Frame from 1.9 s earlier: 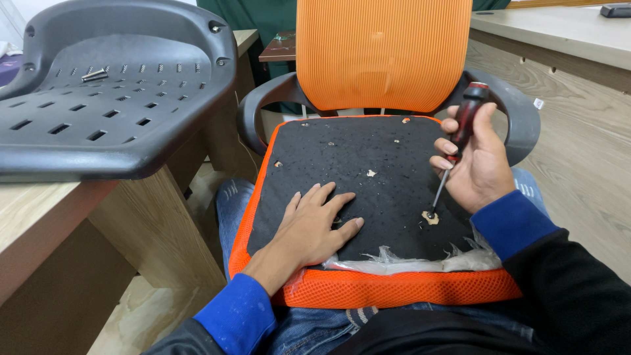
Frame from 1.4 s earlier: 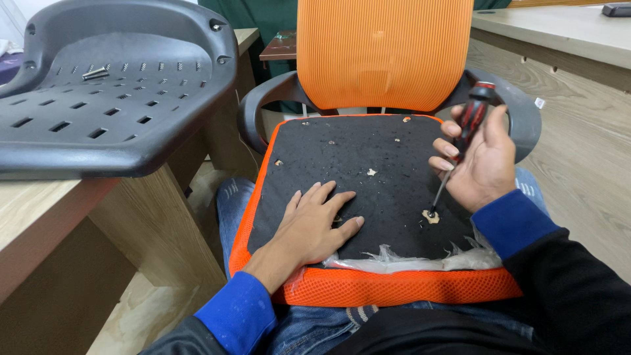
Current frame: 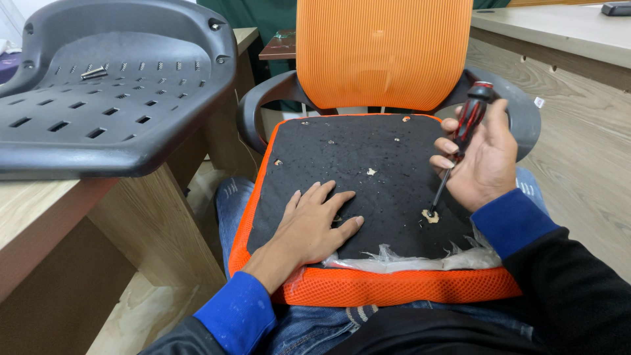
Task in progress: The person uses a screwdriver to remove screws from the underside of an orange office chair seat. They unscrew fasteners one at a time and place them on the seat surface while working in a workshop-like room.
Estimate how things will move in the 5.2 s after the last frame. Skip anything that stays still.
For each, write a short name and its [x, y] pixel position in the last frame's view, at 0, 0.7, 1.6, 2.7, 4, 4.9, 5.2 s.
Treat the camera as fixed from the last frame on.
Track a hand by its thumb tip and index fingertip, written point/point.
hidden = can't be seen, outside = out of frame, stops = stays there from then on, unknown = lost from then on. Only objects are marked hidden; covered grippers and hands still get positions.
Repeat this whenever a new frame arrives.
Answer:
red and black screwdriver: [462, 136] [463, 136] [472, 137] [476, 138] [415, 171] stops
right hand: [507, 105]/[461, 116] [506, 105]/[462, 119] [495, 101]/[465, 118] [524, 103]/[474, 114] [426, 220]/[428, 212] [426, 214]/[432, 213] [430, 216]/[436, 213]

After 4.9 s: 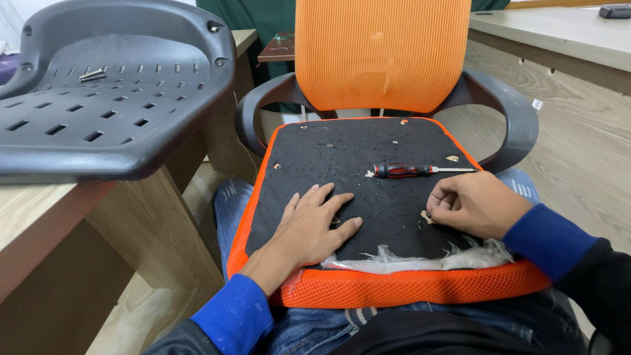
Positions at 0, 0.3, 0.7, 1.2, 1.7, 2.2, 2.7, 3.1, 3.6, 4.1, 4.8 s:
long black screw: hidden hidden hidden hidden hidden [428, 214] [428, 213] [429, 213] [430, 211] [427, 193] [427, 193]
right hand: [426, 215]/[432, 213] [430, 217]/[436, 213] [426, 217]/[436, 216] [426, 217]/[438, 215] [424, 220]/[435, 215] [448, 195]/[454, 191] [423, 218]/[426, 208] [426, 219]/[434, 214] [429, 209]/[438, 202] [455, 160]/[453, 164] [429, 180]/[432, 176]

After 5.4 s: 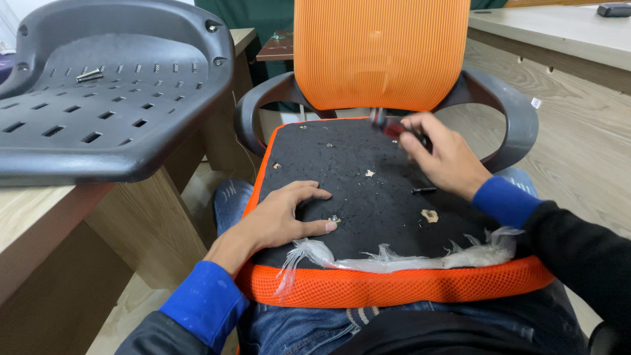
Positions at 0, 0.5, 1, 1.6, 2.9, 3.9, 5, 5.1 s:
red and black screwdriver: [406, 133] [320, 128] [337, 142] [331, 145] [339, 144] [326, 144] [328, 146] [330, 149]
left hand: [330, 231]/[326, 197] [331, 231]/[325, 196] [328, 228]/[326, 210] [329, 222]/[325, 211] [330, 221]/[328, 208] [333, 215]/[330, 205] [333, 195]/[338, 199] [334, 196]/[337, 198]
right hand: [403, 137]/[404, 132] [343, 90]/[306, 116] [367, 106]/[328, 137] [359, 105]/[329, 152] [369, 99]/[342, 151] [343, 110]/[315, 127] [347, 94]/[314, 125] [340, 83]/[318, 118]

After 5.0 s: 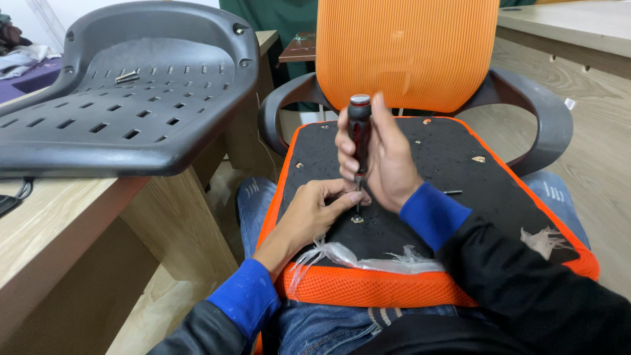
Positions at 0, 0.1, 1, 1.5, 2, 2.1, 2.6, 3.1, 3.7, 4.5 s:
red and black screwdriver: [360, 147] [363, 150] [356, 151] [386, 146] [386, 146] [389, 142] [368, 142] [377, 129] [461, 100] [357, 141]
left hand: [361, 196]/[365, 199] [361, 197]/[364, 199] [359, 203]/[359, 196] [363, 205]/[360, 196] [366, 208]/[365, 200] [366, 207]/[364, 199] [363, 208]/[355, 203] [361, 209]/[358, 200] [361, 208]/[360, 201] [355, 207]/[355, 198]
right hand: [380, 95]/[345, 126] [374, 84]/[349, 119] [349, 91]/[354, 127] [395, 82]/[399, 129] [400, 79]/[394, 141] [411, 73]/[395, 134] [387, 117]/[353, 132] [380, 118]/[363, 133] [468, 74]/[463, 85] [375, 101]/[342, 131]

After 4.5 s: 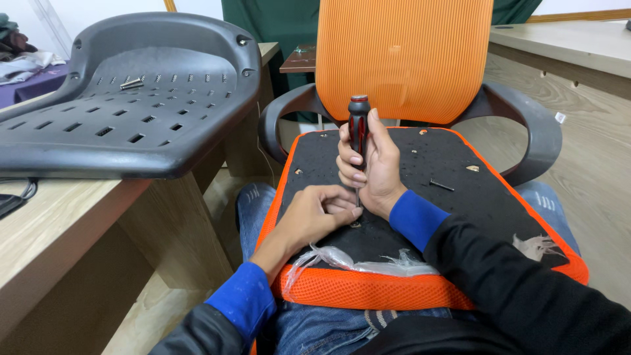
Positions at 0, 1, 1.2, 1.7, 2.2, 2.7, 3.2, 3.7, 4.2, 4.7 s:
left hand: [355, 213]/[356, 203] [356, 219]/[358, 209] [357, 218]/[361, 206] [359, 202]/[363, 205] [359, 200]/[362, 208] [351, 210]/[346, 184] [356, 216]/[358, 204] [365, 205]/[363, 212] [365, 209]/[359, 210] [365, 210]/[357, 213]
right hand: [377, 110]/[344, 138] [390, 108]/[352, 130] [384, 109]/[349, 128] [394, 107]/[354, 129] [393, 116]/[360, 137] [396, 117]/[356, 134] stops

